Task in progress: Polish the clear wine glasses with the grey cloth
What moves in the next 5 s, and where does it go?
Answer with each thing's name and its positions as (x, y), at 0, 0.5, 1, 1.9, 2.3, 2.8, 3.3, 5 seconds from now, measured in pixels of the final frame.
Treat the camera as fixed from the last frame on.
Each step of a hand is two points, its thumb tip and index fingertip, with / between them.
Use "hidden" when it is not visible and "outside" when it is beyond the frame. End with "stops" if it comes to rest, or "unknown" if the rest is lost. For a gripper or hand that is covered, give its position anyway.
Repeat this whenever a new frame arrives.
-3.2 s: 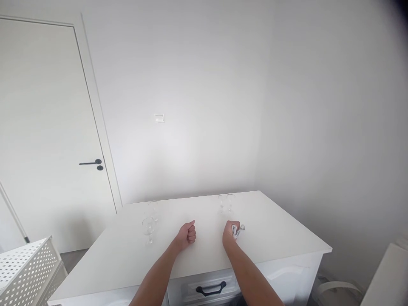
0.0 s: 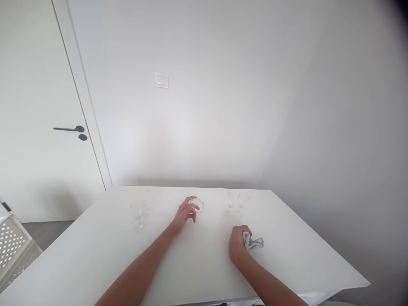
grey cloth: (252, 241) (203, 222) (203, 207) (197, 202) (201, 198) (204, 211) (197, 208) (199, 203)
clear wine glass: (196, 207) (189, 198) (187, 197) (185, 197) (183, 197) (186, 198) (186, 199) (177, 197)
left hand: (192, 201)/(197, 199) (187, 196)/(188, 192) (187, 198)/(187, 191) (191, 199)/(188, 192) (188, 196)/(185, 191) (189, 196)/(189, 190) (199, 203)/(189, 190) (190, 196)/(180, 189)
right hand: (250, 250)/(246, 249) (211, 222)/(207, 219) (202, 202)/(204, 197) (198, 201)/(202, 200) (202, 197)/(203, 198) (204, 194)/(209, 195) (198, 204)/(196, 192) (203, 196)/(206, 192)

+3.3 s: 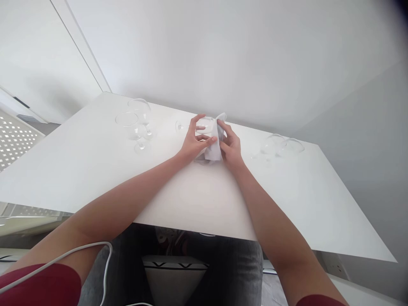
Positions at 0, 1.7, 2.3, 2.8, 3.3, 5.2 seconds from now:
grey cloth: (214, 143) (215, 138) (216, 133) (212, 138) (217, 132) hidden
clear wine glass: (200, 128) (187, 122) (201, 129) (205, 128) (212, 126) (214, 135)
left hand: (218, 137)/(205, 117) (206, 125)/(193, 113) (209, 127)/(212, 121) (213, 134)/(215, 118) (206, 122)/(201, 122) (214, 136)/(212, 126)
right hand: (216, 138)/(217, 122) (226, 130)/(228, 126) (212, 141)/(220, 120) (216, 137)/(219, 118) (213, 137)/(217, 121) unknown

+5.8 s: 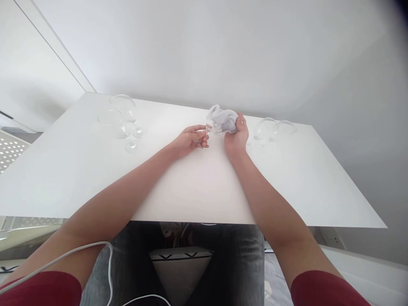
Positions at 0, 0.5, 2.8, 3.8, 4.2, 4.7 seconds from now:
grey cloth: (224, 120) (220, 120) (218, 126) (223, 139) (215, 129) (208, 135)
clear wine glass: (214, 122) (209, 116) (214, 123) (224, 134) (214, 114) (207, 118)
left hand: (211, 135)/(212, 132) (206, 124)/(205, 123) (211, 128)/(211, 136) (216, 142)/(204, 152) (213, 132)/(209, 140) (213, 132)/(204, 138)
right hand: (240, 113)/(237, 113) (238, 113)/(232, 120) (246, 110)/(215, 117) (239, 109)/(222, 123) (236, 110)/(208, 118) (210, 124)/(203, 134)

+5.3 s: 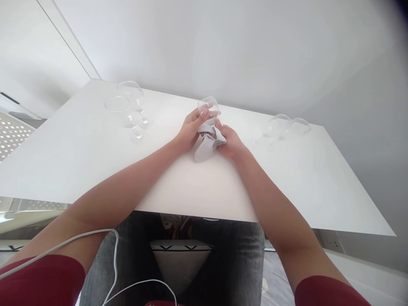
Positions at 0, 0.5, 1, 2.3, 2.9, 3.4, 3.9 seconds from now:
grey cloth: (208, 140) (210, 143) (231, 121) (227, 123) (217, 135) (211, 139) (206, 159)
clear wine glass: (208, 114) (206, 111) (198, 106) (205, 112) (206, 108) (204, 108) (208, 112)
left hand: (209, 107)/(212, 107) (203, 103)/(209, 104) (200, 101)/(195, 97) (204, 103)/(204, 106) (205, 101)/(206, 96) (210, 109)/(200, 91) (214, 115)/(207, 101)
right hand: (212, 116)/(214, 133) (208, 121)/(208, 135) (244, 104)/(233, 116) (224, 111)/(225, 119) (228, 109)/(221, 122) (211, 133)/(207, 132) (203, 148)/(198, 143)

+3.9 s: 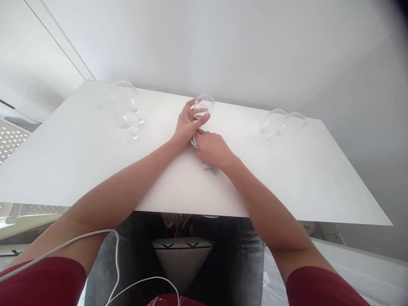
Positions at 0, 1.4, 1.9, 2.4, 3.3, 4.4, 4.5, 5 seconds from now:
grey cloth: (204, 157) (223, 158) (245, 165) (260, 165) (214, 151) (212, 143) (208, 144) (211, 136)
clear wine glass: (202, 110) (261, 132) (272, 134) (280, 136) (287, 144) stops
left hand: (210, 113)/(203, 99) (199, 105)/(199, 113) (209, 111)/(195, 129) (212, 122)/(192, 128) (218, 124)/(206, 140) unknown
right hand: (201, 146)/(195, 142) (227, 153)/(224, 153) (241, 154)/(243, 157) (262, 155)/(259, 156) (205, 129)/(203, 125) (210, 133)/(202, 129) (209, 133)/(202, 129) (211, 120)/(214, 127)

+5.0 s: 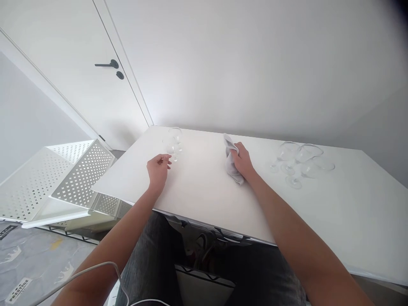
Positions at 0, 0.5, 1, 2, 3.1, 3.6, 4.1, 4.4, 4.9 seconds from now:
grey cloth: (232, 162) (235, 160) (234, 157) (224, 154) (224, 159) (223, 156) (224, 158) (240, 151) (228, 160)
clear wine glass: (171, 149) (173, 147) (215, 142) (216, 147) (217, 150) (216, 148) (216, 148) (231, 145) (221, 148)
left hand: (167, 156)/(170, 159) (176, 151)/(174, 148) (217, 145)/(214, 140) (221, 150)/(222, 141) (220, 151)/(223, 143) (220, 148)/(222, 142) (217, 146)/(218, 143) (217, 145)/(215, 141) unknown
right hand: (232, 149)/(235, 155) (235, 147)/(234, 148) (242, 141)/(241, 146) (219, 158)/(231, 135) (226, 150)/(231, 136) (223, 153)/(225, 142) (222, 156)/(222, 143) (240, 142)/(247, 138) (224, 154)/(227, 140)

